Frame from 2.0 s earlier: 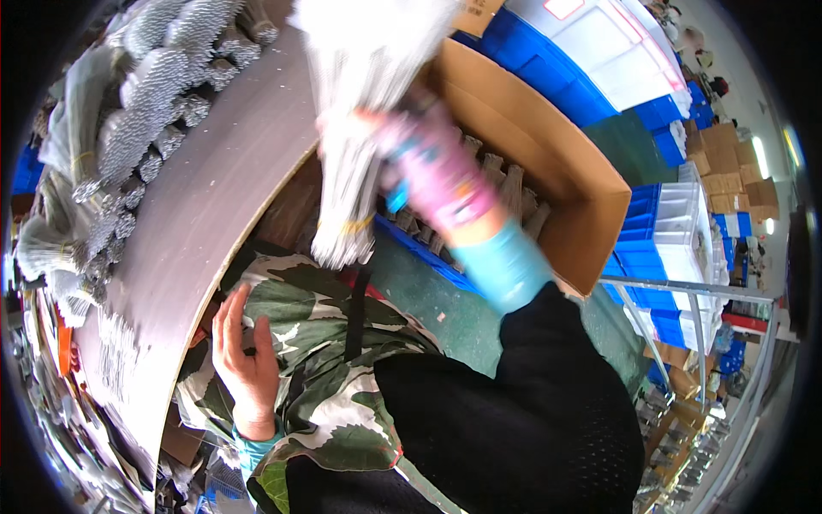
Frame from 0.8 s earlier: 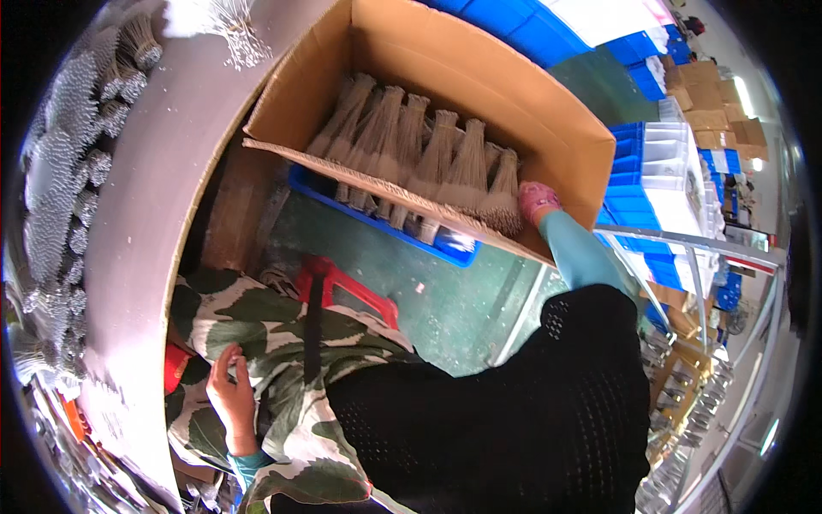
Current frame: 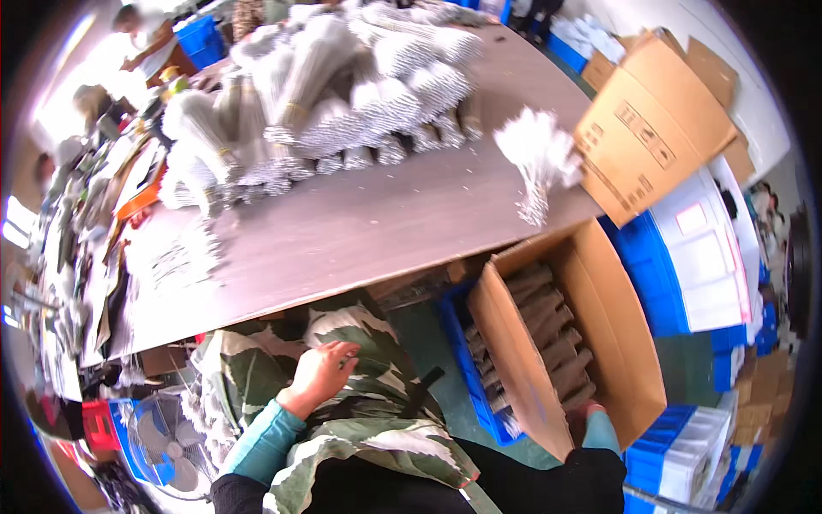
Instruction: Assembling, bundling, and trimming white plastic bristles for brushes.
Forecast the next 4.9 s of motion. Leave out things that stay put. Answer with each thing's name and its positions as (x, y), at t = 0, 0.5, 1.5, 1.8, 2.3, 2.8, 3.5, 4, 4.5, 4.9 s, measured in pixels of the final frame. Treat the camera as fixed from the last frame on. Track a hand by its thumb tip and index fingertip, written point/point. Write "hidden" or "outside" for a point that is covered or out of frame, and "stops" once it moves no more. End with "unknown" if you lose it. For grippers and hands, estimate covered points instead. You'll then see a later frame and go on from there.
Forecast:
bundle of white wire brushes: (308, 75) (308, 75) (334, 121) (315, 287) (300, 313) (301, 326) (292, 324) (277, 323) (270, 327) (261, 322)
small blue-handled scissors: hidden hidden hidden hidden hidden hidden (314, 367) (290, 336) (300, 316) (295, 314)
left hand: (356, 362)/(356, 350) (333, 349)/(333, 337) (325, 341)/(329, 329) (294, 325)/(327, 320) (325, 364)/(295, 317) (320, 340)/(302, 318) (318, 347)/(301, 326) (324, 340)/(307, 329) (303, 348)/(268, 325) (293, 350)/(283, 339)
right hand: (586, 408)/(586, 404) (432, 186)/(432, 188) (363, 132)/(353, 140) (319, 319)/(334, 280) (305, 347)/(313, 332) (325, 366)/(328, 348) (294, 347)/(311, 376) (282, 338)/(267, 316) (289, 321)/(273, 296) (287, 318)/(274, 304)

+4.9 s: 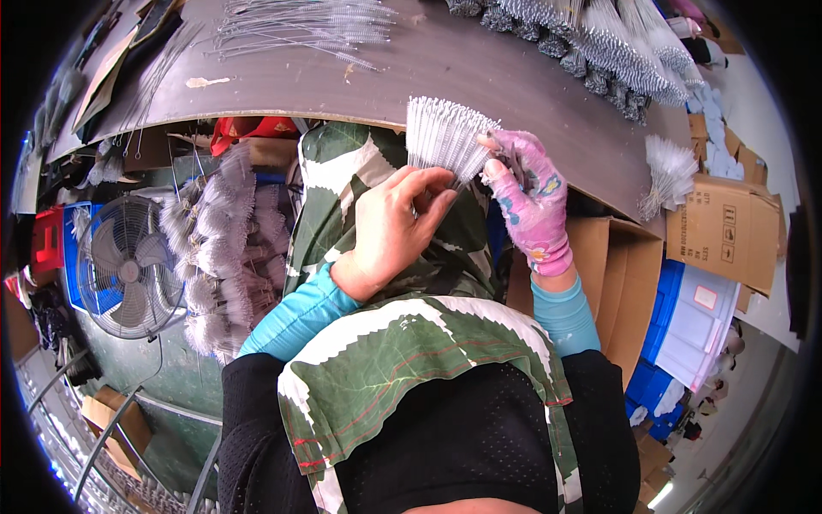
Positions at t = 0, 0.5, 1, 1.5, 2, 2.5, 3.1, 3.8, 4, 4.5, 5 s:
bundle of white wire brushes: (446, 144) (446, 146) (442, 146) (431, 166) (436, 153) (436, 154) (433, 156) (433, 151) stops
small blue-handled scissors: (516, 168) (517, 166) (510, 167) (507, 171) (506, 167) (501, 205) (486, 204) (469, 203) (470, 204) (482, 205) (490, 195)
left hand: (447, 195)/(446, 178) (456, 192)/(454, 180) (439, 184)/(440, 175) (346, 139)/(345, 136) (444, 211)/(449, 199) (452, 204)/(452, 196) (447, 203)/(445, 196) (434, 194)/(435, 185) (437, 195)/(435, 189) (437, 205)/(435, 189) (449, 201)/(442, 198)
right hand: (494, 164)/(491, 139) (488, 164)/(486, 142) (480, 168)/(475, 151) (479, 173)/(473, 159) (469, 173)/(472, 157) (466, 195)/(475, 192) (476, 196)/(467, 186) (440, 198)/(442, 189) (439, 199)/(441, 193) (452, 197)/(447, 186) (461, 192)/(471, 182)

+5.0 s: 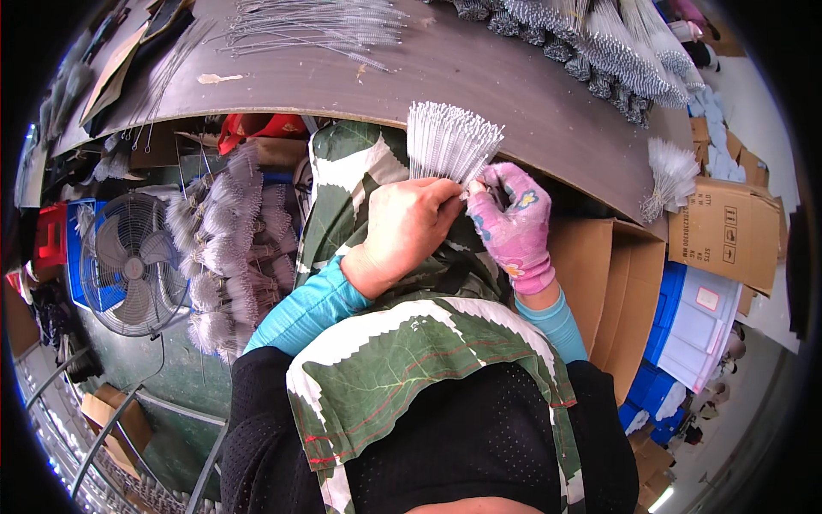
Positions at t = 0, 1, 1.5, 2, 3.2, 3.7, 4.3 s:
bundle of white wire brushes: (448, 149) (445, 139) (439, 163) (445, 151) (434, 158) (505, 41) (488, 58)
small blue-handled scissors: (500, 195) (496, 186) (495, 183) (503, 190) (493, 160) (595, 109) (546, 130)
left hand: (459, 201)/(453, 198) (462, 186)/(450, 182) (437, 222)/(424, 208) (442, 197)/(432, 194) (443, 215)/(396, 160) (493, 123)/(463, 49) (502, 125)/(490, 74)
right hand: (472, 192)/(481, 183) (506, 170)/(505, 172) (469, 177)/(469, 176) (477, 183)/(474, 178) (469, 156)/(469, 139) (537, 115)/(553, 46) (586, 87)/(559, 65)

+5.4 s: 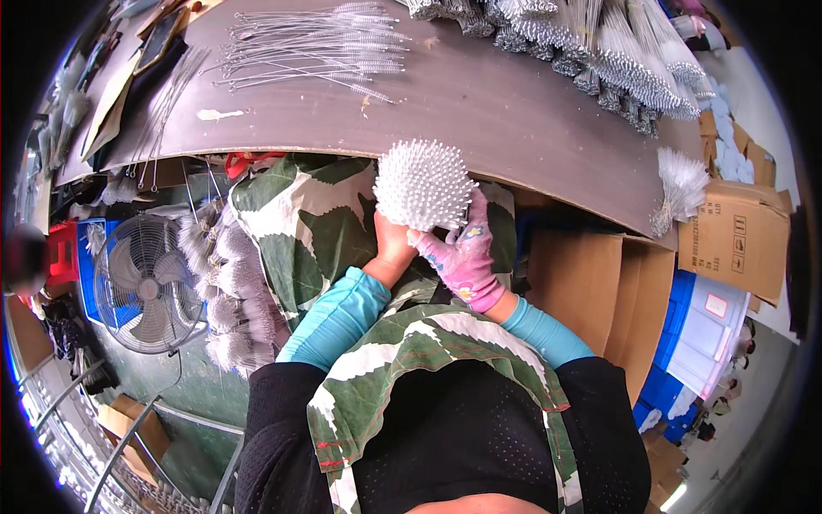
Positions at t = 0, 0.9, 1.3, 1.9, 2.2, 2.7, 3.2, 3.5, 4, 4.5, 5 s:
bundle of white wire brushes: (424, 188) (429, 184) (430, 180) (431, 179) (440, 177) (445, 175) (447, 174) (456, 174) (456, 174) (462, 172) (467, 173)
small blue-handled scissors: (455, 234) (477, 253) (451, 240) (449, 240) (449, 254) (481, 213) (490, 195) (512, 190) (499, 197) (512, 215) (489, 207)
left hand: (433, 204)/(423, 183) (437, 202)/(430, 180) (435, 207)/(430, 186) (438, 207)/(430, 185) (443, 214)/(431, 187) (462, 213)/(426, 181) (477, 229)/(454, 183) (470, 223)/(436, 193) (467, 222)/(433, 192) (464, 218)/(432, 188) (468, 224)/(433, 185)
right hand: (412, 232)/(456, 179) (485, 235)/(464, 256) (450, 227)/(437, 247) (448, 226)/(436, 246) (450, 238)/(427, 257) (437, 220)/(450, 192) (455, 190)/(465, 179) (479, 188)/(483, 177) (482, 197)/(489, 184) (489, 209)/(491, 202) (472, 205)/(486, 190)

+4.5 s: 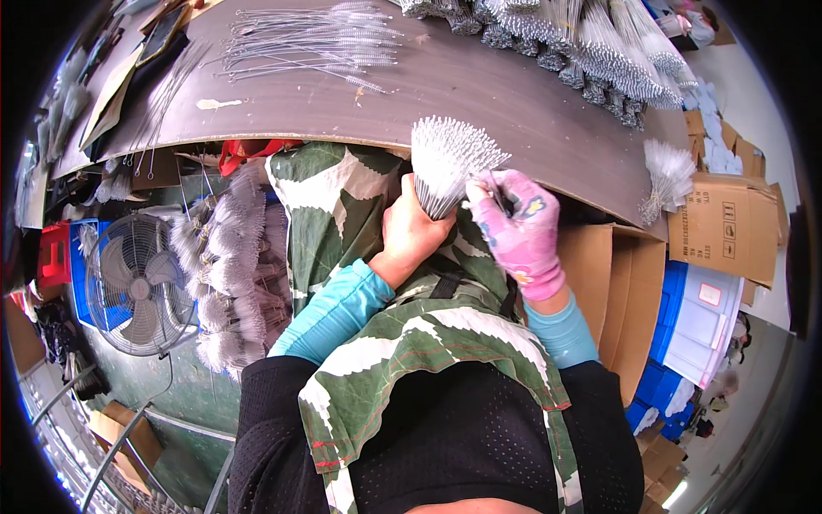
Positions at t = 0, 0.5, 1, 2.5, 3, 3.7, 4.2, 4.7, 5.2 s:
bundle of white wire brushes: (451, 163) (456, 164) (455, 162) (448, 166) (424, 186) (429, 195) (432, 189) stops
small blue-handled scissors: (501, 197) (478, 189) (493, 192) (482, 207) (458, 232) (482, 241) (481, 212) (493, 212) (485, 213)
left hand: (454, 208)/(422, 179) (458, 213)/(423, 176) (458, 211)/(424, 174) (452, 230)/(454, 187) (435, 199)/(423, 174) (435, 203)/(428, 180) (426, 197)/(420, 176) stops
right hand: (478, 191)/(479, 185) (462, 188)/(474, 173) (471, 183)/(478, 172) (445, 202)/(472, 160) (437, 228)/(462, 181) (490, 212)/(469, 238) (474, 208)/(487, 221) (488, 208)/(491, 221) (481, 213)/(481, 217)

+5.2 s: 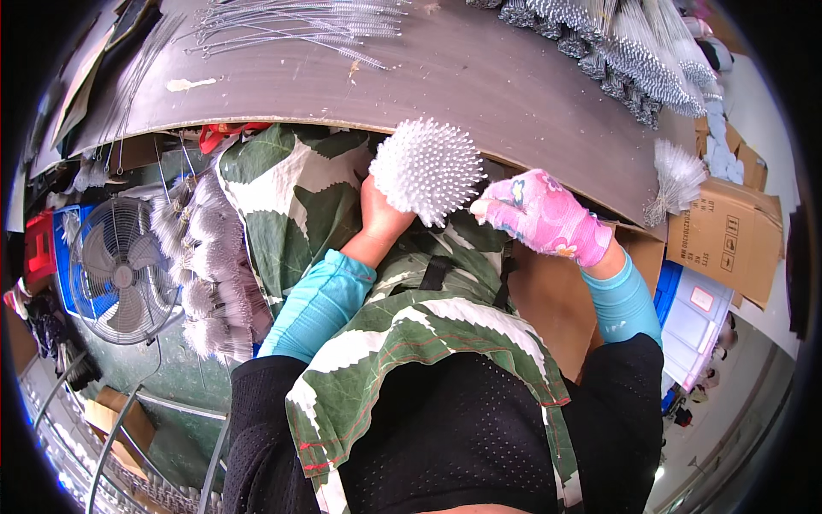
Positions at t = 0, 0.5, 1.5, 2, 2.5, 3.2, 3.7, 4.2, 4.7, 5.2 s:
bundle of white wire brushes: (426, 171) (425, 172) (438, 174) (431, 166) (443, 166) (427, 168) (425, 167) (427, 166) (430, 166) (436, 162)
small blue-handled scissors: (487, 209) (500, 178) (496, 154) (511, 132) (498, 185) (500, 184) (489, 183) (486, 186) (497, 191) (498, 194)
left hand: (422, 176)/(415, 154) (422, 180)/(414, 157) (420, 177)/(408, 158) (431, 184)/(422, 162) (456, 211)/(421, 147) (431, 186)/(427, 165) (425, 186)/(423, 165) (427, 184)/(423, 164) (430, 184)/(427, 161) (451, 199)/(423, 152)
right hand: (483, 210)/(481, 211) (508, 166)/(497, 183) (484, 133)/(495, 163) (508, 147)/(498, 143) (450, 208)/(481, 133) (487, 193)/(480, 157) (491, 176)/(499, 192) (483, 186)/(508, 195) (500, 183)/(509, 206) (500, 186)/(505, 211)

